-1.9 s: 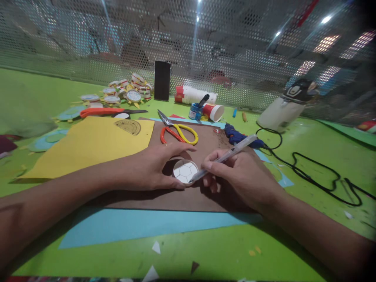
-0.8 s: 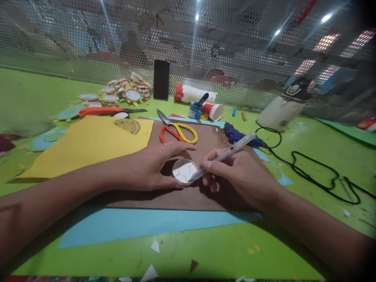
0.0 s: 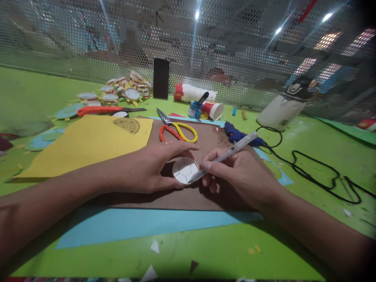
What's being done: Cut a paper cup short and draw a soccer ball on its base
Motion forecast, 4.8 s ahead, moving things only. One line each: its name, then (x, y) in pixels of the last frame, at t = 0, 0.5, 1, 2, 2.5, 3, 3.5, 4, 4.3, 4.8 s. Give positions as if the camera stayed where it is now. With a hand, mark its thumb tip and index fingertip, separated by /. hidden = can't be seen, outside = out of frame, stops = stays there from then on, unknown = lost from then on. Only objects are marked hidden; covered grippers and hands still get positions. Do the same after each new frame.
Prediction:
left hand: (184, 183)/(199, 153) (186, 182)/(202, 152) (185, 183)/(201, 153) (189, 194)/(198, 146) (184, 190)/(196, 145) (186, 186)/(197, 143) stops
right hand: (200, 163)/(205, 175) (202, 160)/(203, 169) (199, 163)/(203, 174) (205, 154)/(209, 165) (204, 157)/(208, 167) (202, 158)/(206, 168) (201, 159)/(205, 171) stops

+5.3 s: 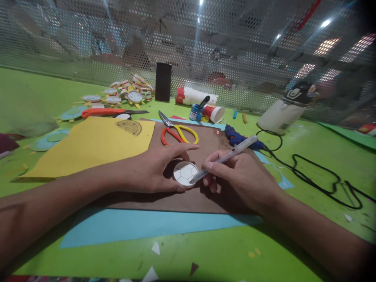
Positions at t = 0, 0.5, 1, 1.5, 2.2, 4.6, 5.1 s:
translucent grey pen: (224, 159) (225, 158) (224, 158) (225, 159) (225, 159) (232, 151) (225, 157)
left hand: (185, 188)/(199, 148) (186, 188)/(199, 148) (186, 188)/(199, 149) (186, 189)/(199, 148) (188, 186)/(203, 149) (185, 190)/(199, 143) (184, 198)/(196, 145)
right hand: (202, 162)/(209, 177) (202, 161)/(207, 174) (201, 161)/(206, 174) (202, 164)/(207, 176) (202, 163)/(208, 176) (211, 152)/(213, 164) (205, 160)/(207, 166)

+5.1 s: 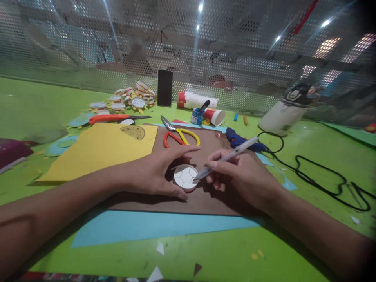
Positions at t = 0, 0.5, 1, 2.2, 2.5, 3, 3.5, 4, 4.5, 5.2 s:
left hand: (187, 200)/(197, 148) (185, 192)/(198, 147) stops
right hand: (206, 163)/(208, 169) (204, 166)/(206, 172) (203, 169)/(208, 175) (202, 168)/(205, 176) (204, 168)/(206, 177) (203, 166)/(206, 175) (204, 168)/(208, 178) (203, 167)/(206, 177) (204, 166)/(206, 176) (204, 169)/(209, 177)

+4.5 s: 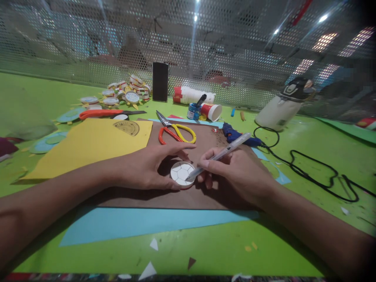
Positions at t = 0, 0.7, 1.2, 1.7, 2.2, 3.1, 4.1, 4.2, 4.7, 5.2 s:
short white and red paper cup base with soccer ball drawing: (183, 174) (183, 175) (185, 173) (183, 155) (186, 152) (196, 158) (186, 163) (185, 162) (178, 163) (178, 166)
translucent grey pen: (219, 157) (218, 158) (224, 150) hidden hidden hidden (195, 161) stops
left hand: (182, 186)/(196, 147) (180, 187)/(195, 146) (182, 185)/(198, 143) (185, 172)/(188, 116) (185, 165)/(194, 104) (189, 170)/(195, 139) (189, 179)/(180, 155) (189, 179)/(177, 156) (188, 178)/(179, 149) (187, 187)/(186, 145)
right hand: (199, 162)/(201, 171) (199, 164)/(204, 172) (203, 153)/(207, 164) unknown

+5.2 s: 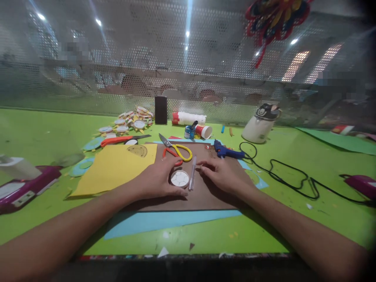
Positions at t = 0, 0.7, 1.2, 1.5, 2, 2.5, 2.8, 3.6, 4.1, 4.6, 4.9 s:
short white and red paper cup base with soccer ball drawing: (180, 179) (179, 181) (179, 181) (179, 181) (180, 181) (181, 182) (181, 182) (182, 183) (183, 180) (185, 167) (187, 168)
translucent grey pen: (192, 174) (192, 174) (192, 173) (196, 173) (204, 167) (199, 162) (194, 156) stops
left hand: (187, 194)/(184, 162) (187, 197)/(175, 177) (179, 194)/(180, 174) (182, 190)/(178, 178) (181, 196)/(179, 174) (183, 193)/(180, 179) (184, 191)/(181, 174) (181, 173)/(180, 165) (185, 190)/(181, 175) (182, 175)/(187, 157) (182, 176)/(189, 157)
right hand: (202, 167)/(195, 166) (199, 168)/(194, 168) (197, 171)/(190, 169) (195, 175)/(194, 179) (200, 171)/(200, 170) (201, 165)/(199, 157) unknown

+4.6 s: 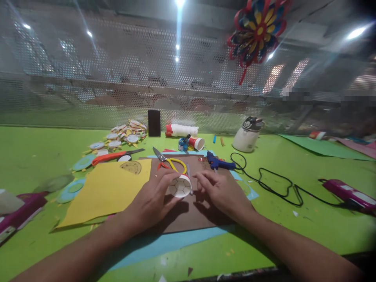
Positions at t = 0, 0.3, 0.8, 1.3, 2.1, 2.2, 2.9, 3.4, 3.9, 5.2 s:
left hand: (178, 194)/(183, 177) (178, 195)/(185, 176) (174, 195)/(179, 176) (167, 191)/(175, 181) (172, 189)/(177, 179) (172, 189)/(178, 179) (182, 198)/(185, 178) (183, 199)/(183, 176) (182, 197)/(182, 175) (184, 199)/(184, 178)
right hand: (198, 177)/(193, 181) (190, 190)/(185, 187) (195, 191)/(189, 186) (196, 190)/(191, 181) (192, 190)/(186, 184) (192, 190)/(186, 184) (190, 183)/(188, 190) (189, 186)/(186, 188) (187, 192)/(186, 192) (189, 188)/(186, 186)

